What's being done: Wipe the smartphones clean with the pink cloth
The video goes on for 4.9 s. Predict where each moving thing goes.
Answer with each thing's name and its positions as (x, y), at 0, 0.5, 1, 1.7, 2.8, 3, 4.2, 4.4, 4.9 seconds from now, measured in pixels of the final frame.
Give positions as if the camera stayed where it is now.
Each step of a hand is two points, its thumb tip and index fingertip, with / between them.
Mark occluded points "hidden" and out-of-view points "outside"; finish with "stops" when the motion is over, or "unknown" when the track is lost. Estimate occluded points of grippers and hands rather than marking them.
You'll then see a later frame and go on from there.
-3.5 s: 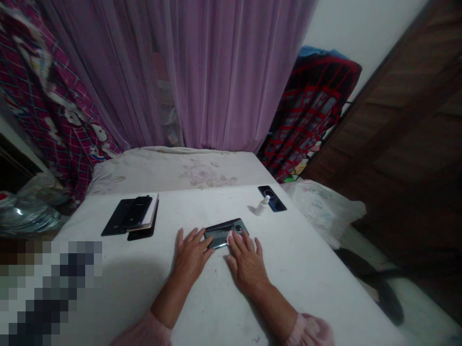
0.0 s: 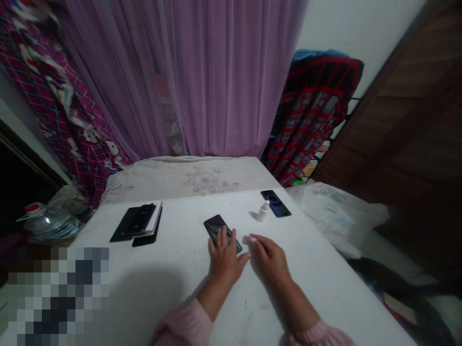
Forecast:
small pink cloth: (252, 238) (253, 239) (246, 239) (233, 229) (240, 233) (236, 233) (242, 237) (239, 227) (244, 239)
left hand: (243, 251)/(232, 231) (200, 254)/(213, 241) (215, 247)/(207, 229) (213, 254)/(209, 232) stops
right hand: (256, 241)/(250, 237) (256, 242)/(251, 237) (249, 242)/(245, 237) (232, 238)/(232, 226) (233, 249)/(235, 232) (228, 249)/(232, 233) (233, 250)/(241, 234) (232, 235)/(237, 224) (238, 251)/(243, 236)

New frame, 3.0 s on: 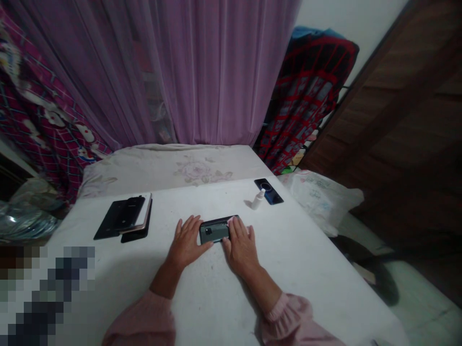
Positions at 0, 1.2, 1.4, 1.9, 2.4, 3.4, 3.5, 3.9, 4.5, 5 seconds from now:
small pink cloth: (232, 222) (238, 225) (235, 216) (240, 227) (214, 219) (234, 231) (226, 235) (239, 233) (214, 224) (219, 235)
right hand: (225, 238)/(228, 222) (230, 239)/(237, 223) (228, 224)/(232, 213) (235, 239)/(239, 224) (213, 227)/(210, 217) (231, 253)/(230, 232) (226, 257)/(223, 235) (236, 253)/(234, 233) (211, 239)/(211, 222) (214, 258)/(214, 236)

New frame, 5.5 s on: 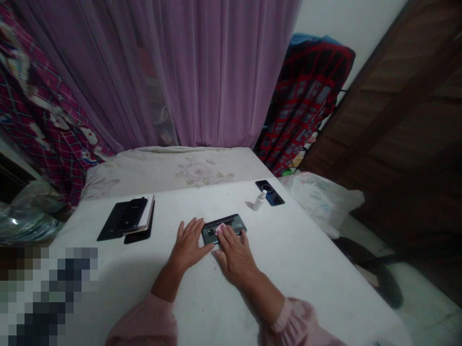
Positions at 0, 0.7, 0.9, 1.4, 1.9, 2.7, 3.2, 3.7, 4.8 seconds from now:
small pink cloth: (220, 229) (237, 214) (235, 219) (234, 218) (208, 222) (244, 232) (221, 238) (224, 232) (217, 227)
right hand: (217, 250)/(216, 230) (234, 227)/(234, 213) (232, 233)/(233, 218) (231, 232)/(232, 217) (209, 234)/(206, 222) (237, 252)/(240, 231) (223, 264)/(218, 241) (224, 256)/(221, 234) (213, 250)/(214, 229)

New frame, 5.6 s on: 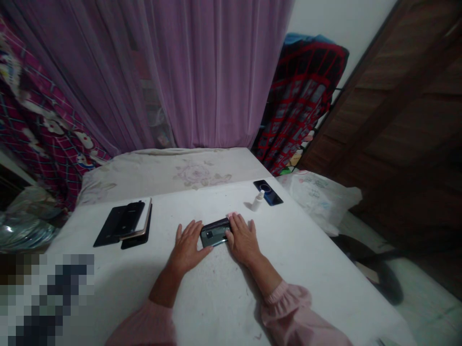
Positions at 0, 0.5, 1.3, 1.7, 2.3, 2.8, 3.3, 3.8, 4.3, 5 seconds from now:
dark green smartphone: (221, 232) (219, 232) (222, 231) (221, 231) (221, 231) (221, 230) (211, 233) (210, 231) (222, 233) (216, 233)
small pink cloth: (231, 217) (227, 216) (214, 238) (238, 227) (233, 217) (235, 220) (227, 246) (231, 243) (257, 230) (226, 222)
left hand: (207, 245)/(205, 226) (206, 245)/(204, 226) (208, 245)/(205, 226) (208, 245)/(205, 226) (208, 246)/(205, 226) (206, 244)/(204, 224) (190, 227)/(192, 221) (215, 239)/(198, 224) (212, 251)/(224, 228) (207, 245)/(204, 224)
right hand: (226, 231)/(227, 216) (226, 225)/(223, 216) (214, 266)/(212, 240) (232, 249)/(234, 228) (231, 232)/(231, 215) (234, 236)/(232, 221) (230, 248)/(223, 239) (235, 244)/(228, 240) (257, 225)/(255, 226) (228, 220)/(221, 219)

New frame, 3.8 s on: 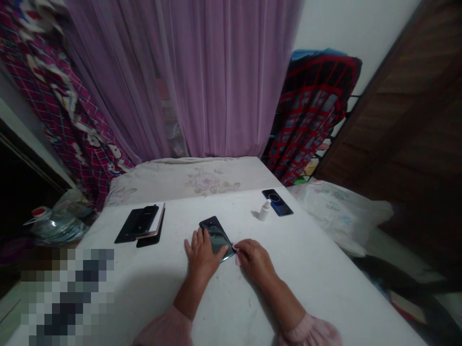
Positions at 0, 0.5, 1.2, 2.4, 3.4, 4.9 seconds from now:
dark green smartphone: (217, 237) (228, 240) (223, 239) stops
small pink cloth: (237, 251) (263, 239) (233, 229) (234, 234) (235, 229) (241, 239)
left hand: (222, 245)/(206, 230) (218, 257)/(231, 235) (214, 251)/(212, 230) (217, 250)/(212, 231) stops
right hand: (240, 251)/(233, 247) (263, 234)/(262, 235) (235, 228)/(228, 226) (231, 248)/(228, 232) (230, 246)/(232, 228) (235, 260)/(237, 238)

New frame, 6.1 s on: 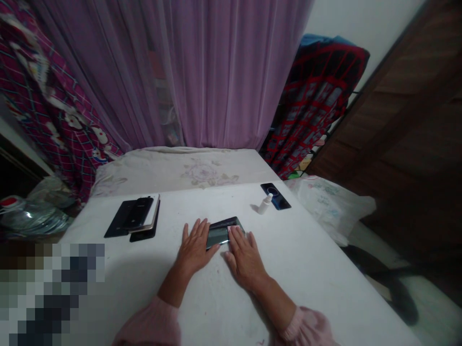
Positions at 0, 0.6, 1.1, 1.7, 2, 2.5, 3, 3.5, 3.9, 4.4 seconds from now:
small pink cloth: (232, 230) (228, 231) (226, 228) (224, 228) (235, 221) (214, 229) (213, 221) (219, 217) (235, 213) (239, 214)
right hand: (227, 249)/(227, 228) (225, 253)/(224, 231) (222, 249)/(221, 228) (220, 249)/(220, 228) (230, 238)/(230, 220) (213, 251)/(210, 231) (213, 235)/(210, 220) (219, 232)/(216, 218) (236, 226)/(231, 212) (238, 227)/(235, 213)

